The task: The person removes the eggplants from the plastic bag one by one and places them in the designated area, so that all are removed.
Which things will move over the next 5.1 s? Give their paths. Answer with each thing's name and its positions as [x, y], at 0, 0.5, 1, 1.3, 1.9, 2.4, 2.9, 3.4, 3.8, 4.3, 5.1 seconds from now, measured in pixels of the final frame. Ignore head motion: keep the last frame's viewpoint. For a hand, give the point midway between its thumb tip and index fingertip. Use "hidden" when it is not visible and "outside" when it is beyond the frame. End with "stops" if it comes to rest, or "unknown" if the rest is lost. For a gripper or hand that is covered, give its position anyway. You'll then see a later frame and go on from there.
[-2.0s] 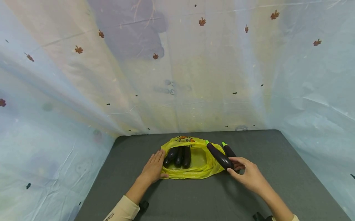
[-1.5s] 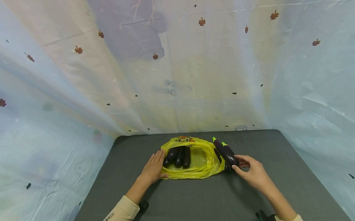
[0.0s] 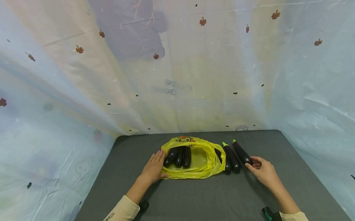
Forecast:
right hand: [246, 162] [246, 163] [245, 165] [245, 165] [246, 164] [247, 163] [244, 161] [234, 159] [221, 160] [211, 162] [198, 164]

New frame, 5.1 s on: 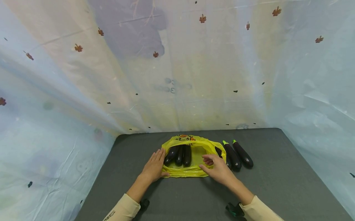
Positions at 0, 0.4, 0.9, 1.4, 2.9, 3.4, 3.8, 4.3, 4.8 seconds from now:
slender eggplant with purple stem: [187, 155] [187, 155] [187, 155] [187, 155] [188, 154] [190, 154] [192, 154] [194, 154] [198, 156]
right hand: [198, 162] [193, 162] [188, 162] [187, 162] [184, 164] [188, 161] [192, 160] [196, 160] [201, 160]

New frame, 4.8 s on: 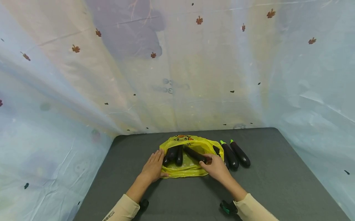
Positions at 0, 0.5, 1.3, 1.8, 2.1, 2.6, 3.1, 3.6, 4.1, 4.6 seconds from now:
slender eggplant with purple stem: [196, 155] [200, 157] [210, 158] [216, 157] [222, 156] [232, 151] [241, 147] [247, 147] [249, 149] [247, 150]
right hand: [199, 160] [205, 160] [217, 161] [226, 160] [232, 159] [244, 156] [251, 154] [257, 154] [258, 155] [255, 157]

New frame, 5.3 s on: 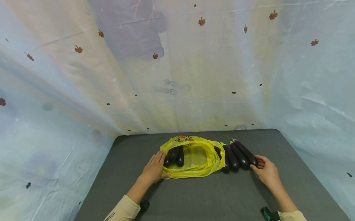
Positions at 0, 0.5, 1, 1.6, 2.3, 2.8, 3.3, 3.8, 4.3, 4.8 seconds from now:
right hand: [252, 162] [253, 162] [253, 158] [239, 155] [218, 157] [207, 158] [196, 158] [187, 158] [180, 158] [175, 157]

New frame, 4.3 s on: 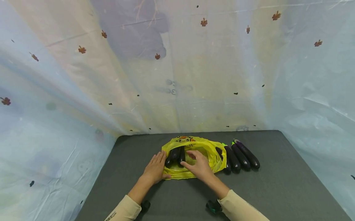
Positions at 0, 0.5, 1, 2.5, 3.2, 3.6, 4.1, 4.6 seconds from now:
plump dark eggplant with green stem: [175, 153] [175, 153] [175, 153] [178, 154] [181, 154] [183, 153] [187, 152] [190, 153]
right hand: [181, 158] [176, 157] [173, 157] [173, 155] [179, 155] [182, 156] [188, 156] [192, 157]

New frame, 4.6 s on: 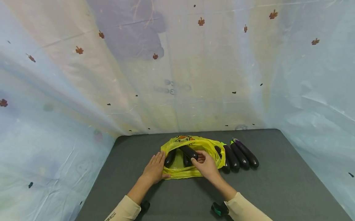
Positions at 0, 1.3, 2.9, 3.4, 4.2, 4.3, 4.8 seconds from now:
plump dark eggplant with green stem: [189, 152] [202, 154] [232, 147] [244, 146] [254, 145] [255, 146] [257, 149]
right hand: [191, 157] [207, 159] [238, 155] [250, 153] [260, 152] [261, 152] [263, 156]

